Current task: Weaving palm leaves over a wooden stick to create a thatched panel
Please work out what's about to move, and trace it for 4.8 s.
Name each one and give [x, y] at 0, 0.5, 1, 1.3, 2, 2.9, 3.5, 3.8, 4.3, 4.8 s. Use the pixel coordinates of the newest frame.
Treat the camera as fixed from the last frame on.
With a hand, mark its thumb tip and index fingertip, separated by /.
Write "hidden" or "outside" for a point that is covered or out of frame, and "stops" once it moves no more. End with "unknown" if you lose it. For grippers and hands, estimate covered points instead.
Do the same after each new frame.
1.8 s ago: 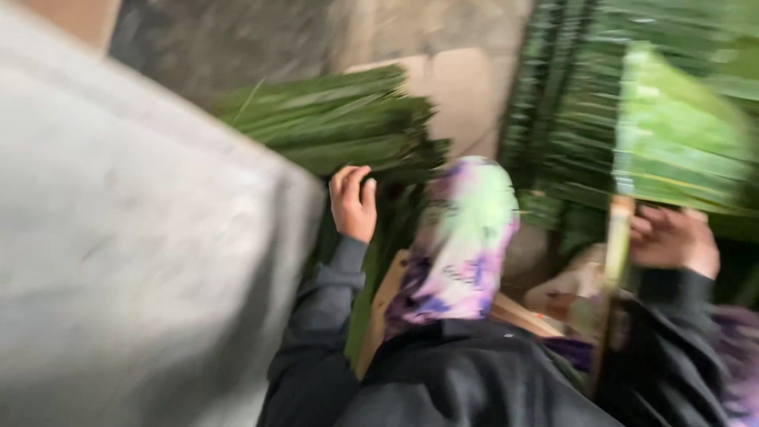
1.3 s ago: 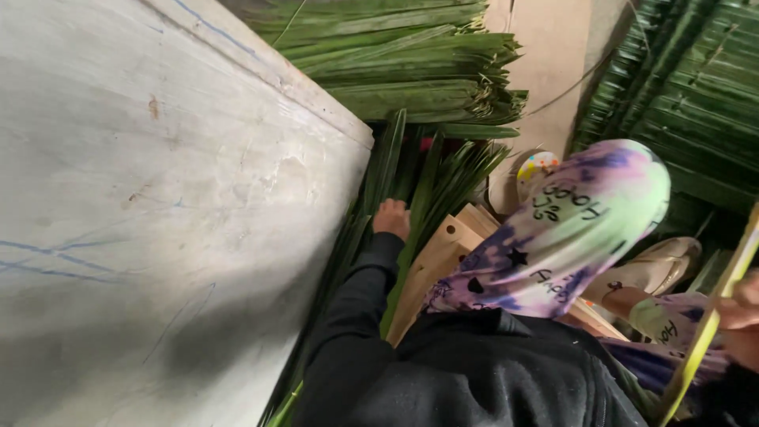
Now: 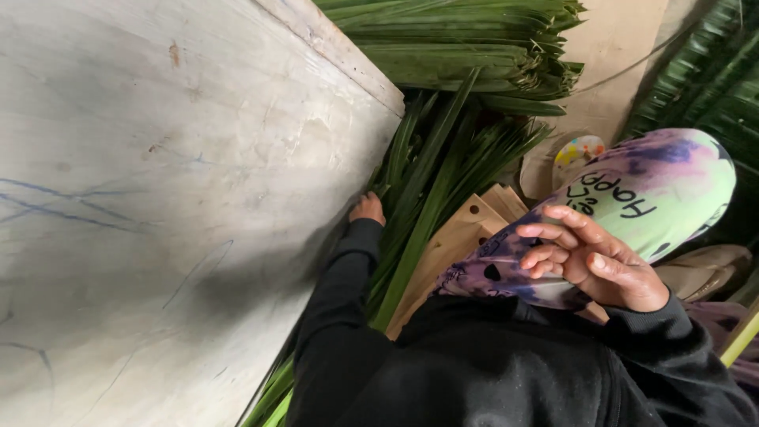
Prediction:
single green palm leaf: [387, 184] [405, 186] [475, 160] [501, 183] [387, 249] hidden hidden hidden hidden hidden
pair of green palm leaves: hidden hidden hidden hidden hidden [430, 154] [426, 181] [465, 192] [484, 195] [449, 190]
left hand: [374, 211]/[368, 198] [421, 158]/[435, 150] [508, 112]/[508, 63] [536, 141]/[533, 68] [360, 299]/[356, 282] [443, 207]/[418, 164] [413, 217]/[410, 208] [428, 224]/[429, 219] [451, 212]/[448, 178] [415, 184]/[401, 167]
right hand: [592, 259]/[546, 211] [532, 230]/[510, 194] [459, 221]/[463, 178] [485, 198]/[483, 189] [499, 174]/[506, 147] [518, 167]/[517, 141] [501, 182]/[507, 157] [489, 191]/[490, 176] stops

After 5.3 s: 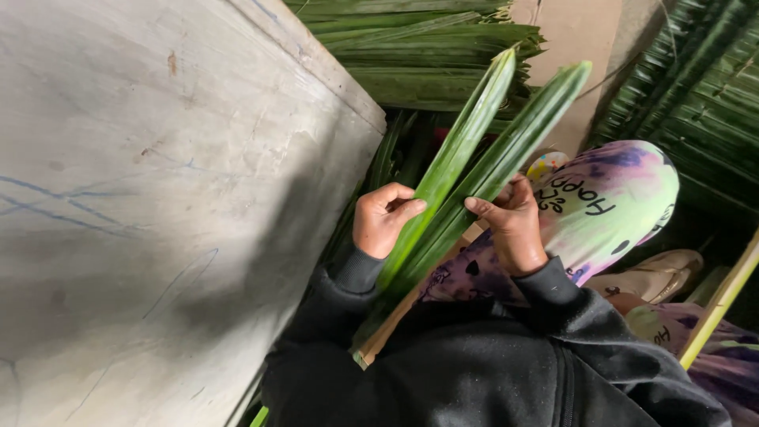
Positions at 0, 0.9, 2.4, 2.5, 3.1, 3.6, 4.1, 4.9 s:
pair of green palm leaves: [448, 202] [463, 203] [468, 187] [469, 188] [523, 190] [724, 335] [643, 221] [673, 220]
left hand: [427, 208]/[416, 198] [428, 229]/[426, 220] [419, 221]/[416, 215] [419, 222]/[417, 214] [451, 246]/[443, 227] [689, 299]/[698, 296] [673, 234]/[694, 221] [665, 207]/[674, 197]
right hand: [462, 197]/[494, 182] [464, 196]/[473, 187] [474, 187]/[472, 180] [475, 186]/[472, 180] [501, 191]/[516, 210] outside [748, 303]/[726, 310] [727, 247]/[712, 256]

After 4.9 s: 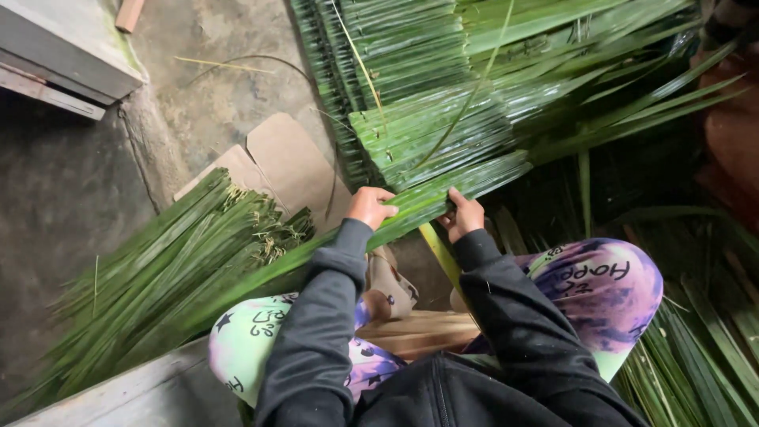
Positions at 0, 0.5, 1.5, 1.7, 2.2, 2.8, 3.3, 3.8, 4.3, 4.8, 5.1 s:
pair of green palm leaves: [413, 206] [411, 204] [409, 210] [409, 210] [411, 207] [413, 205] [412, 204] [456, 186] [460, 185] [464, 173] [463, 172]
left hand: [395, 211]/[395, 198] [395, 210]/[393, 199] [396, 210]/[392, 201] [397, 213]/[394, 204] [396, 208]/[392, 199] [399, 206]/[392, 199] [400, 205]/[389, 200] [402, 206]/[378, 210] [418, 195]/[401, 198] [412, 187]/[396, 189] [412, 187]/[397, 191]
right hand: [452, 187]/[459, 192] [432, 195]/[443, 200] [423, 197]/[434, 204] [424, 198]/[434, 205] [425, 195]/[435, 201] [429, 193]/[435, 198] [430, 191]/[433, 195] [429, 193]/[434, 196] [427, 192]/[433, 196] [452, 163]/[462, 166] [481, 144]/[478, 151]

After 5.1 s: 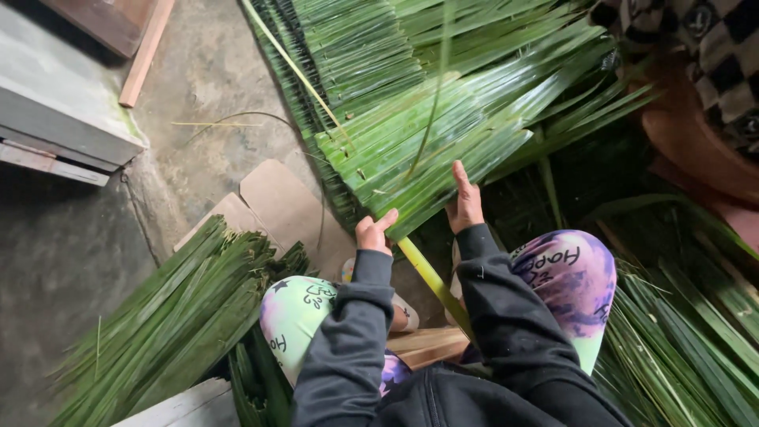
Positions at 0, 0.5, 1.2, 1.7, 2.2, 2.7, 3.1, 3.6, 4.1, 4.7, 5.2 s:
pair of green palm leaves: [445, 187] [446, 193] [442, 194] [440, 195] [440, 194] [444, 199] [449, 203] [448, 213] [447, 221] [442, 222] [441, 214]
left hand: [398, 206]/[386, 212] [397, 207]/[385, 211] [397, 213]/[384, 212] [397, 210]/[377, 210] [396, 211]/[382, 211] [403, 212]/[391, 212] [387, 209]/[393, 224] [381, 221]/[389, 224] [382, 227]/[394, 234] [375, 219]/[386, 228] [372, 220]/[384, 227]
right hand: [457, 160]/[457, 167] [447, 169]/[454, 176] [447, 172]/[453, 178] [446, 173]/[452, 177] [448, 174]/[454, 178] [451, 173]/[456, 181] [453, 183]/[468, 192] [451, 196]/[467, 206] [454, 203]/[472, 215] [448, 207]/[463, 220] [453, 197]/[469, 208]

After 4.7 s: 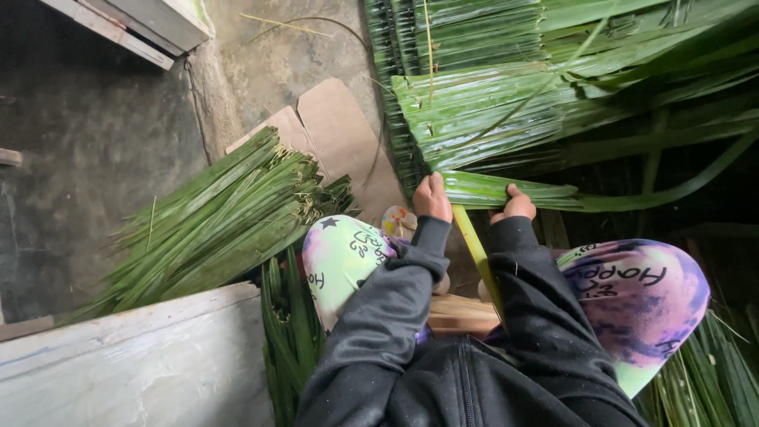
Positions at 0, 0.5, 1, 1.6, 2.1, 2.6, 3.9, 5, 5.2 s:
pair of green palm leaves: [504, 192] [506, 183] [504, 178] [499, 161] [502, 172] [498, 170] [495, 175] [496, 183] [498, 181]
left hand: [435, 174]/[443, 185] [432, 174]/[442, 184] [430, 172]/[439, 184] [429, 172]/[436, 184] [436, 174]/[443, 187] [433, 172]/[440, 183] [423, 173]/[426, 180] [426, 174]/[430, 187] [426, 173]/[430, 186]
right hand: [513, 178]/[524, 195] [522, 167]/[534, 184] [517, 165]/[531, 176] [511, 139]/[526, 153] [515, 156]/[527, 171] [510, 152]/[520, 165] [510, 160]/[510, 164] [510, 169]/[517, 184] [513, 163]/[522, 180]

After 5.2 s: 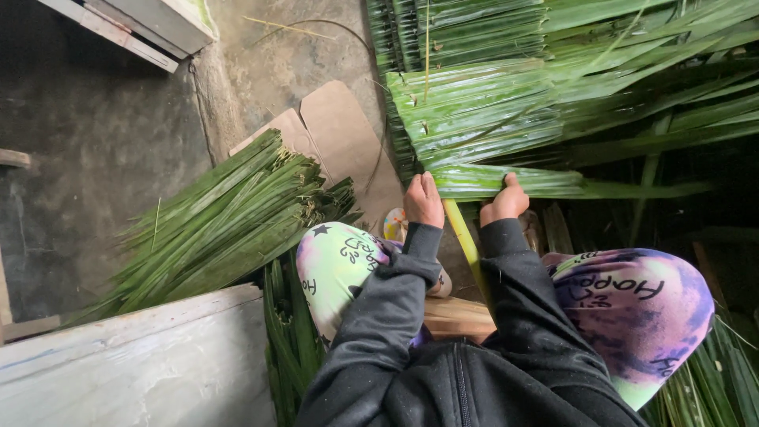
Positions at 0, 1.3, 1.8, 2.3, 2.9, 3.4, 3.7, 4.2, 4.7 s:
pair of green palm leaves: [500, 183] [497, 172] [497, 163] [493, 163] [495, 161] [505, 158] stops
thin yellow stitching strip: [427, 50] [427, 50] [427, 50] [427, 50] [427, 50] [427, 50] [427, 50] [409, 20] [422, 83]
left hand: [427, 175]/[431, 187] [434, 165]/[425, 163] [437, 169]/[426, 166] [440, 168]/[429, 162] [441, 168]/[431, 163] [415, 136]/[401, 128] [433, 100]/[425, 88] [423, 77]/[425, 80] [450, 167]/[441, 167]
right hand: [516, 164]/[525, 181] [511, 152]/[508, 164] [516, 132]/[529, 152] [504, 145]/[514, 155] [497, 138]/[503, 157] [465, 149]/[476, 163] [460, 150]/[472, 164] [462, 154]/[473, 166] [460, 158]/[474, 169]

